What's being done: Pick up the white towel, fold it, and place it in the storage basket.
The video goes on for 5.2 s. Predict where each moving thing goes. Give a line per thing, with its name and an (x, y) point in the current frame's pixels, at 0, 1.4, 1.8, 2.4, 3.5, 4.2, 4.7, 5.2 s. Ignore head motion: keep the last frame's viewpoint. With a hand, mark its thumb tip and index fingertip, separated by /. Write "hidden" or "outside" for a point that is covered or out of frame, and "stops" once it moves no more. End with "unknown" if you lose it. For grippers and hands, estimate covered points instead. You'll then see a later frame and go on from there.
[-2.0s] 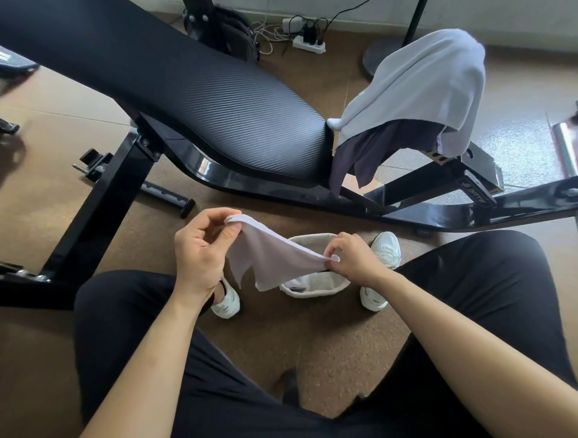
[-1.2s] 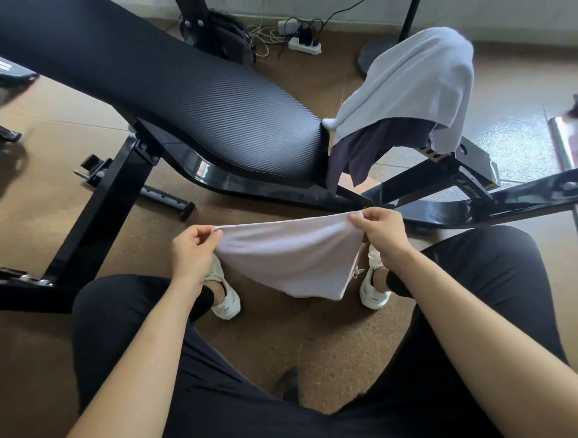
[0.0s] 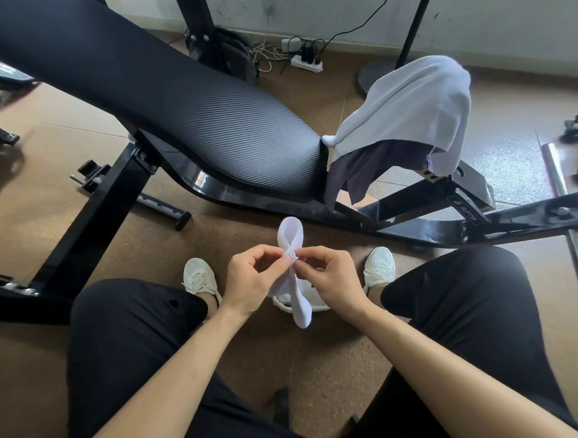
white towel: (292, 271) (302, 282) (304, 295) (272, 267) (263, 255) (284, 276) (295, 281) (282, 256)
left hand: (288, 258)/(288, 253) (278, 280)/(276, 259) (298, 264)/(297, 258) (215, 222)/(223, 230) (187, 235)/(188, 240) (244, 248)/(242, 246) (290, 266)/(285, 257) (262, 246)/(260, 237)
right hand: (294, 261)/(291, 251) (299, 259)/(295, 252) (304, 267)/(303, 254) (317, 284)/(317, 278) (339, 250)/(336, 242) (336, 244)/(330, 242) (302, 257)/(301, 253) (321, 258)/(315, 254)

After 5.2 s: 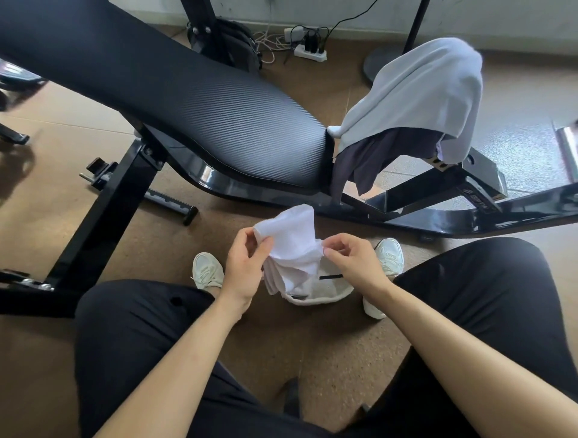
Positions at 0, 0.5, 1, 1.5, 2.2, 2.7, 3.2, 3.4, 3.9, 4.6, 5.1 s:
white towel: (290, 247) (273, 245) (272, 250) (278, 248) (284, 246) (283, 249) (293, 244) (294, 249) (291, 249) (299, 254) (317, 267)
left hand: (270, 238)/(267, 229) (240, 235)/(249, 230) (240, 239)/(247, 236) (242, 232)/(249, 225) (276, 246)/(258, 223) (268, 237)/(244, 219) (269, 239)/(247, 207) (280, 259)/(278, 226) (291, 271)/(277, 225) (290, 260)/(282, 233) (310, 267)/(303, 257)
right hand: (329, 250)/(323, 245) (302, 270)/(311, 247) (307, 262)/(302, 249) (308, 249)/(310, 244) (309, 257)/(314, 243) (309, 274)/(306, 216) (316, 268)/(316, 220) (316, 269)/(312, 218) (303, 260)/(311, 213) (302, 270)/(300, 226) (316, 274)/(310, 243)

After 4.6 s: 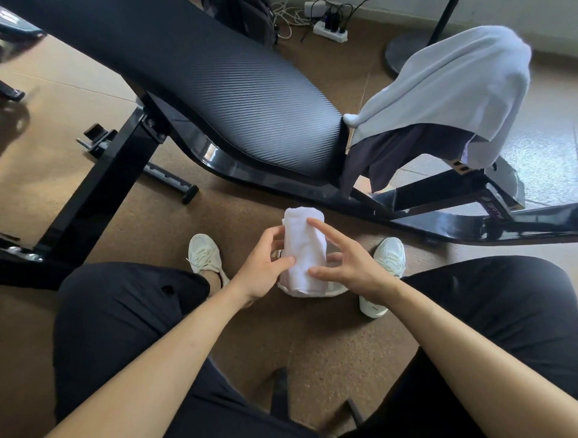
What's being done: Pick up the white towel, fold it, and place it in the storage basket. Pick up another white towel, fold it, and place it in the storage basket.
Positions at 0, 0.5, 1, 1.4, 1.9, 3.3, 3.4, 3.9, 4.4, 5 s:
white towel: (304, 250) (318, 258) (311, 258) (310, 257) (312, 256) (319, 260) stops
left hand: (295, 256)/(288, 226) (312, 262)/(305, 250) (293, 267)/(283, 240) (295, 277)/(285, 246) (292, 276)/(285, 251) (290, 276)/(286, 252) (291, 271)/(286, 250) (325, 217)/(327, 207) (454, 127)/(449, 97) (472, 77)/(461, 81)
right hand: (308, 269)/(309, 221) (317, 269)/(314, 237) (312, 270)/(312, 244) (308, 272)/(310, 244) (309, 281)/(304, 256) (319, 267)/(317, 250) (326, 259)/(324, 254) (376, 198)/(380, 199) (481, 128)/(513, 103) (472, 114)/(503, 92)

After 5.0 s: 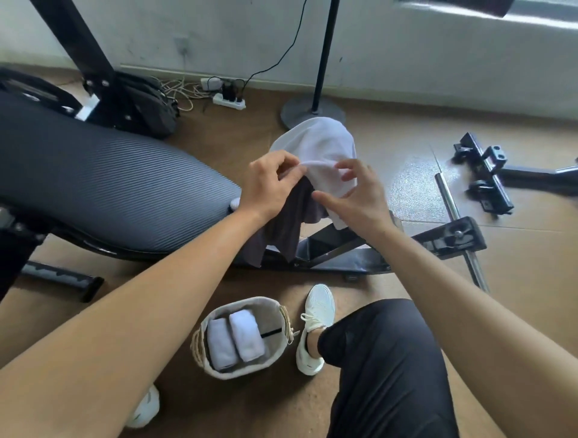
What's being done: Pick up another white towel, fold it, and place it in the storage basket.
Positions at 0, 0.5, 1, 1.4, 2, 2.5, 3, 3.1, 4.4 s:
white towel: (318, 154) (316, 149) (270, 136) (207, 198) (229, 342) (206, 351) (214, 353) (209, 363) (243, 317)
left hand: (304, 166)/(298, 169) (275, 142)/(272, 148) (222, 115)/(221, 125) (142, 161)/(146, 165) (148, 399)/(142, 384) (127, 390)/(130, 400) (142, 388)/(150, 384) (154, 394)/(162, 386) (122, 382)/(121, 396)
right hand: (314, 194)/(334, 172) (372, 181)/(373, 183) (316, 99)/(307, 76) (238, 148)/(235, 161) (235, 325)/(236, 330) (237, 336)/(240, 351) (218, 347)/(221, 335) (191, 382)/(188, 353) (300, 285)/(298, 285)

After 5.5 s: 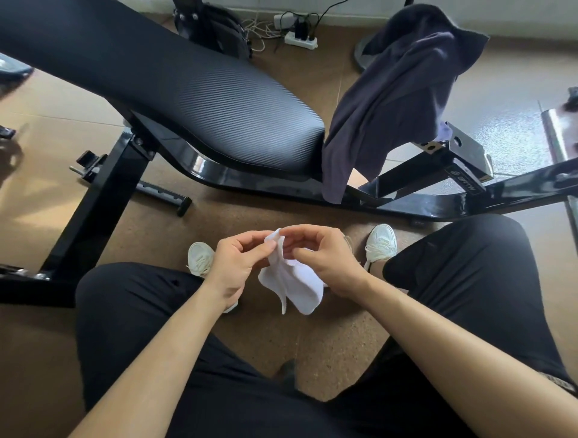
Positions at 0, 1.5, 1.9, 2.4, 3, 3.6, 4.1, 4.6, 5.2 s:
white towel: (291, 278) (264, 257) (249, 251) (269, 242) (282, 245) (287, 239) (288, 257) (277, 252) (288, 246)
left hand: (272, 243)/(278, 234) (232, 224)/(236, 222) (183, 215)/(189, 212) (198, 222)/(202, 215) (210, 226)/(211, 222) (269, 234)/(269, 231) (281, 238)/(273, 229) (263, 240)/(264, 232) (264, 257)/(267, 235)
right hand: (293, 251)/(280, 235) (294, 271)/(296, 273) (315, 255)/(316, 256) (332, 233)/(337, 232) (347, 207)/(351, 213) (307, 226)/(302, 229) (296, 247)/(279, 231) (302, 245)/(301, 222) (301, 230)/(299, 224)

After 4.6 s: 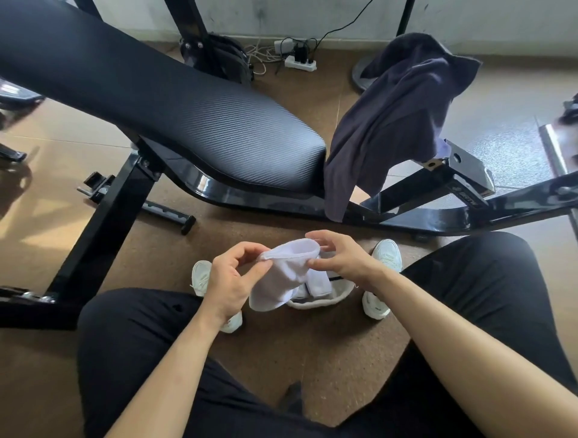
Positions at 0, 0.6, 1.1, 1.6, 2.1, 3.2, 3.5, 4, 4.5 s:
white towel: (282, 273) (293, 267) (299, 285) (266, 269) (267, 265) (291, 274) (283, 266) stops
left hand: (268, 261)/(269, 253) (270, 278)/(272, 255) (287, 252)/(286, 247) (221, 230)/(228, 230) (195, 241)/(202, 245) (291, 268)/(280, 255) (273, 255)/(263, 247) (249, 244)/(254, 241) (253, 244)/(252, 242)
right hand: (306, 265)/(305, 241) (305, 250)/(304, 245) (303, 270)/(300, 261) (311, 284)/(311, 281) (326, 254)/(328, 260) (302, 266)/(296, 251) (298, 276)/(275, 254) (295, 270)/(307, 218) (299, 277)/(291, 236)

